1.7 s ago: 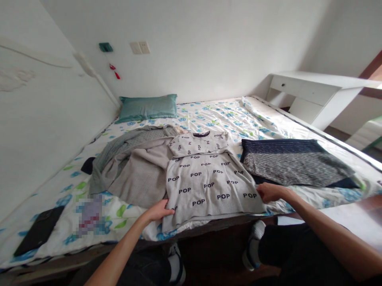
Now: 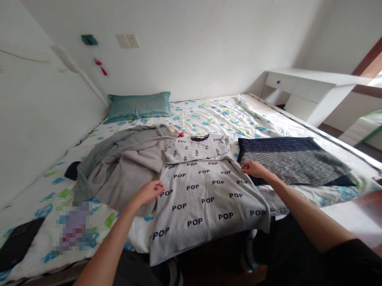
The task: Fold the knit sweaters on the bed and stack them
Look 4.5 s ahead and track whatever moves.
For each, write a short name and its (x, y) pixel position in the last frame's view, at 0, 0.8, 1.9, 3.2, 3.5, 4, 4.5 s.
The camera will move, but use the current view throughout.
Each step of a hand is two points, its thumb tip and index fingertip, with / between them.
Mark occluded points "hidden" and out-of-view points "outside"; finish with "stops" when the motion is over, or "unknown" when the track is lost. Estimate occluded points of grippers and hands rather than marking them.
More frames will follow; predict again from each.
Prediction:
grey sweater with POP print: (203, 188) (202, 188) (202, 188) (203, 188) (203, 188) (204, 174) (207, 182)
left hand: (168, 189)/(163, 191) (166, 171)/(170, 164) (169, 172)/(171, 167) (168, 162)/(168, 163) (172, 152)/(172, 152) (168, 133)/(167, 131) (166, 181)/(168, 179)
right hand: (242, 171)/(243, 171) (226, 163)/(221, 161) (213, 165)/(211, 168) (230, 141)/(228, 138) (222, 144)/(226, 144) (223, 130)/(224, 127) (239, 165)/(237, 162)

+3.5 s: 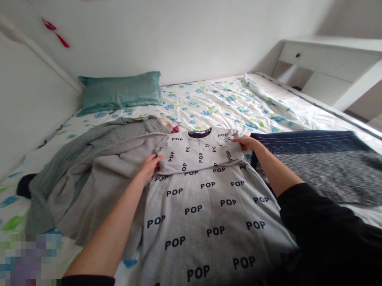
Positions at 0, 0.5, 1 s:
grey sweater with POP print: (208, 203) (208, 187) (214, 203)
left hand: (164, 156)/(163, 155) (156, 131)/(154, 127) (152, 211)/(157, 204)
right hand: (230, 142)/(234, 142) (232, 124)/(233, 120) (258, 176)/(253, 170)

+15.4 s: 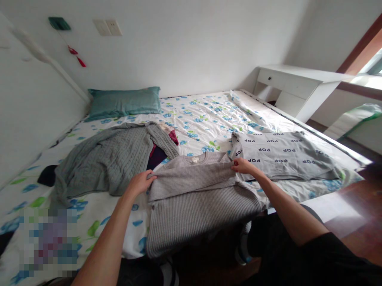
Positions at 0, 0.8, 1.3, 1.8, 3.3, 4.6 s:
light beige ribbed sweater: (200, 199) (200, 199) (200, 198) (195, 190) (195, 188) (195, 182)
left hand: (155, 176)/(154, 176) (157, 185)/(152, 182) (159, 178)/(154, 182) (138, 148)/(126, 143) unknown
right hand: (233, 168)/(233, 169) (221, 171)/(220, 164) (220, 171)/(223, 166) (217, 139)/(223, 131) (210, 126)/(215, 119) (245, 199)/(247, 192)

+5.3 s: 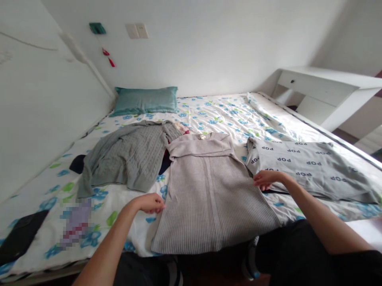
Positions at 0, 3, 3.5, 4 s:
light beige ribbed sweater: (210, 191) (212, 205) stops
left hand: (166, 205)/(161, 204) (163, 214)/(165, 200) (167, 208)/(164, 196) unknown
right hand: (253, 187)/(255, 186) (254, 198)/(251, 184) (246, 188)/(247, 182) (249, 192)/(248, 185)

